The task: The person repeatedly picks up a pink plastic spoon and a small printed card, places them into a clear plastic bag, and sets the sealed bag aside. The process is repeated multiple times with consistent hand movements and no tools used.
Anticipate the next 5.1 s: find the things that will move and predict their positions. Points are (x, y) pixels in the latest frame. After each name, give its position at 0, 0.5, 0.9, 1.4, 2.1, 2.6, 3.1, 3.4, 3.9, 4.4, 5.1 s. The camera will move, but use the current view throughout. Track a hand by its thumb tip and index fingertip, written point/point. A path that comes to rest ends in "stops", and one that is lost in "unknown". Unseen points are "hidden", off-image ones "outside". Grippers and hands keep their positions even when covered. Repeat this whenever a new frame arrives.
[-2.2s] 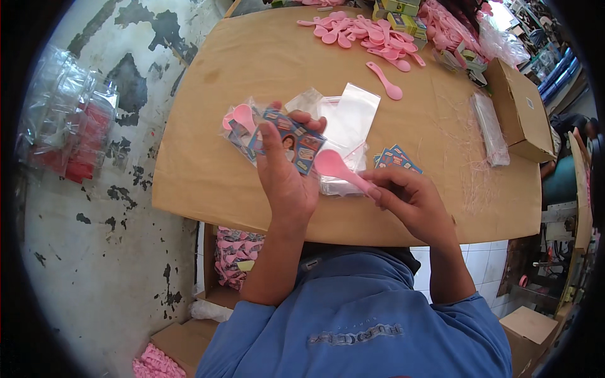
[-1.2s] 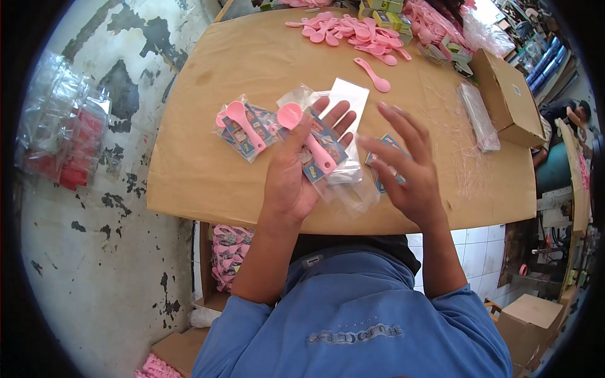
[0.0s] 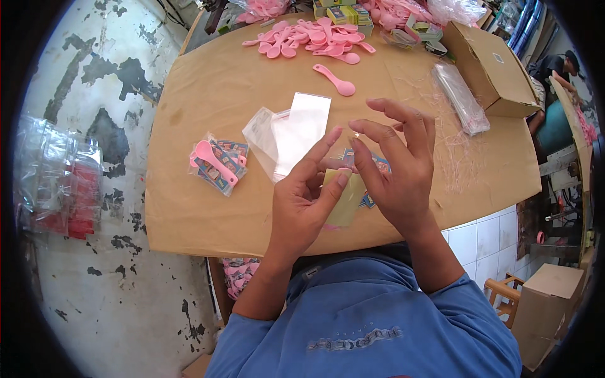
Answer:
pink plastic spoon: (340, 197) (337, 194) (334, 191) (344, 200) (341, 206) (298, 182) (220, 142) (218, 125) stops
blue printed card in clear bag: (344, 197) (343, 199) (337, 193) (345, 203) (342, 208) (296, 182) (222, 145) (219, 129) stops
blue printed card: (361, 169) (361, 169) (361, 169) (361, 169) (361, 169) (361, 169) (361, 169) (364, 168) (367, 169) (374, 136) (334, 136)
clear plastic bag: hidden hidden hidden hidden hidden hidden (262, 139) (262, 139) (253, 156) (241, 146) (274, 151)
left hand: (348, 178)/(333, 130) (353, 191)/(345, 144) (331, 175)/(324, 148) (328, 191)/(327, 168) (308, 204)/(310, 193) (282, 193)/(288, 171) (217, 175)/(219, 166) (223, 159)/(223, 157) (250, 162)/(247, 165) (244, 157)/(242, 152) (280, 144)/(279, 135)
right hand: (359, 146)/(360, 126) (370, 141)/(371, 129) (437, 132)/(439, 133) (364, 182)/(359, 173) (368, 182)/(359, 186) (350, 171)/(359, 152) (373, 177)/(377, 157) (368, 175)/(379, 147) (378, 173)/(387, 163) (388, 139)/(387, 139) (351, 140)/(349, 138)

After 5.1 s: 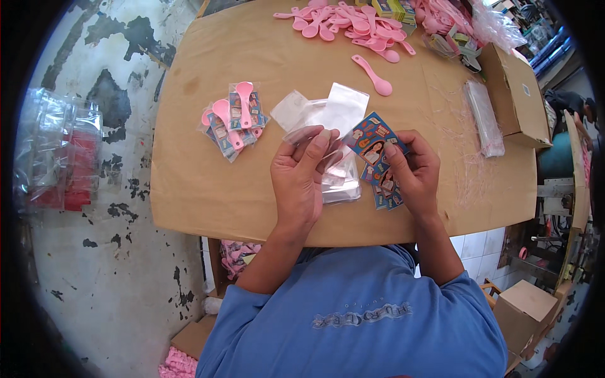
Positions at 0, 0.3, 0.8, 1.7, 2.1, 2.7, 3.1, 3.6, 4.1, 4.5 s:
blue printed card: (376, 142) (371, 151) (359, 157) (365, 176) (388, 173) (385, 144) (361, 134) (347, 160) (314, 143) (275, 145)
clear plastic bag: (310, 144) (305, 144) (301, 152) (314, 156) (351, 156) (375, 147) (361, 140) (350, 164) (320, 148) (284, 148)
left hand: (319, 138)/(317, 127) (313, 142)/(311, 133) (310, 151)/(310, 138) (321, 150)/(322, 142) (355, 148)/(356, 136) (375, 150)/(374, 138) (372, 148)/(375, 138) (336, 134)/(324, 93) (319, 125)/(326, 106) (259, 121)/(271, 107)
right hand: (388, 146)/(385, 142) (386, 151)/(384, 144) (380, 167)/(379, 162) (379, 185)/(378, 175) (389, 182)/(384, 171) (398, 160)/(397, 156) (384, 149)/(384, 149) (360, 170)/(363, 165) (354, 166)/(364, 156) (368, 71)/(369, 58)

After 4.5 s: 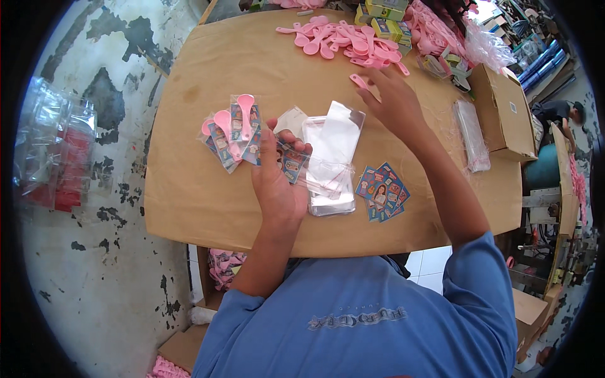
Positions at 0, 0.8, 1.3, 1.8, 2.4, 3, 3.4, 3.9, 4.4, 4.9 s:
pink plastic spoon: (367, 89) (384, 158) (333, 159) (319, 151) (348, 165) (353, 185) (362, 196) (365, 201) (351, 188) (359, 188)
blue printed card: (281, 158) (277, 139) (303, 146) (322, 157) (352, 171) (353, 191) (362, 200) (365, 205) (353, 193) (360, 192)
clear plastic bag: (286, 161) (286, 142) (315, 151) (324, 161) (356, 185) (355, 175) (365, 189) (371, 190) (355, 183) (360, 190)
left hand: (264, 134)/(275, 121) (244, 126)/(261, 99) (275, 132)/(292, 104) (308, 132)/(327, 118) (345, 139)/(368, 133) (358, 170)/(357, 146) (368, 182)/(361, 141) (374, 192)/(368, 155) (356, 175)/(356, 160) (347, 175)/(349, 160)
right hand: (365, 91)/(367, 79) (421, 162)/(421, 160) (372, 172)/(376, 170) (355, 180)/(371, 155) (377, 179)/(361, 171) (368, 182)/(374, 147) (383, 154)/(385, 137) (425, 139)/(429, 133) (395, 169)/(390, 163) (382, 171)/(376, 164)

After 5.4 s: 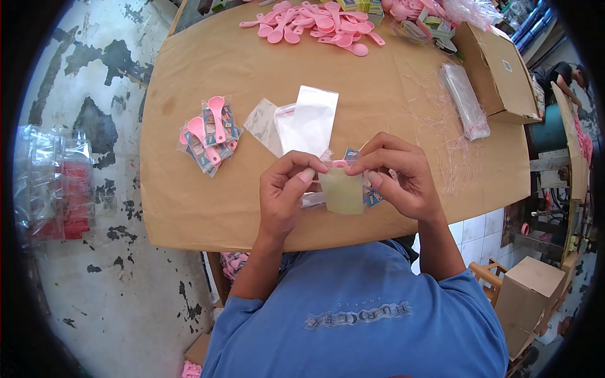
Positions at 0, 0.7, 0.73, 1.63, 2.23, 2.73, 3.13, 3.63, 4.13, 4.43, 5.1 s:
pink plastic spoon: (341, 185) (291, 159) (276, 155) (246, 143) stops
blue printed card: (342, 191) (291, 162) (274, 160) (246, 150) stops
clear plastic bag: (342, 188) (293, 160) (276, 158) (246, 147) stops
blue printed card: (369, 178) (369, 178) (369, 178) (369, 167) (373, 169) (410, 140) (436, 127) (413, 126) (439, 109) (362, 152) (344, 163)
clear plastic bag: (298, 137) (298, 137) (298, 137) (286, 139) (286, 135) (273, 126) (255, 139) (251, 137) (248, 140) (268, 134) (297, 137)
left hand: (315, 170)/(319, 165) (286, 175)/(284, 153) (268, 169)/(266, 149) (280, 149)/(272, 157) (273, 148)/(269, 144) (273, 150)/(270, 147) (253, 146)/(257, 146) (243, 144)/(248, 135) (249, 147)/(248, 134) (274, 139)/(275, 123) (309, 145)/(309, 130)
right hand: (372, 174)/(355, 170) (355, 173)/(359, 149) (359, 170)/(362, 150) (377, 173)/(388, 154) (380, 174)/(389, 160) (413, 141)/(418, 136) (446, 123)/(438, 123) (424, 135)/(428, 127) (451, 118)/(449, 115) (390, 149)/(384, 147) (362, 165)/(356, 161)

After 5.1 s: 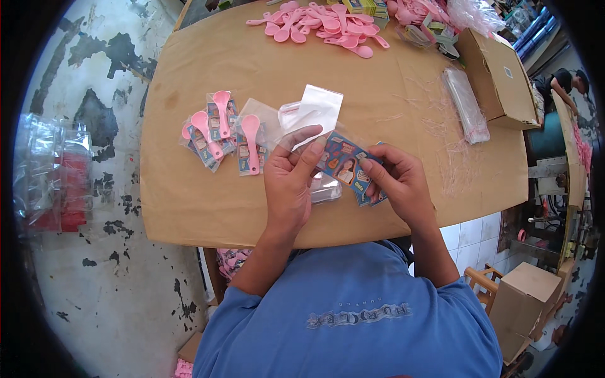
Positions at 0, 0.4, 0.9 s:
blue printed card: (348, 162) (359, 153) (340, 152)
clear plastic bag: (302, 134) (296, 140) (322, 149)
left hand: (314, 142)/(314, 127) (303, 140)/(303, 124) (330, 150)/(328, 132)

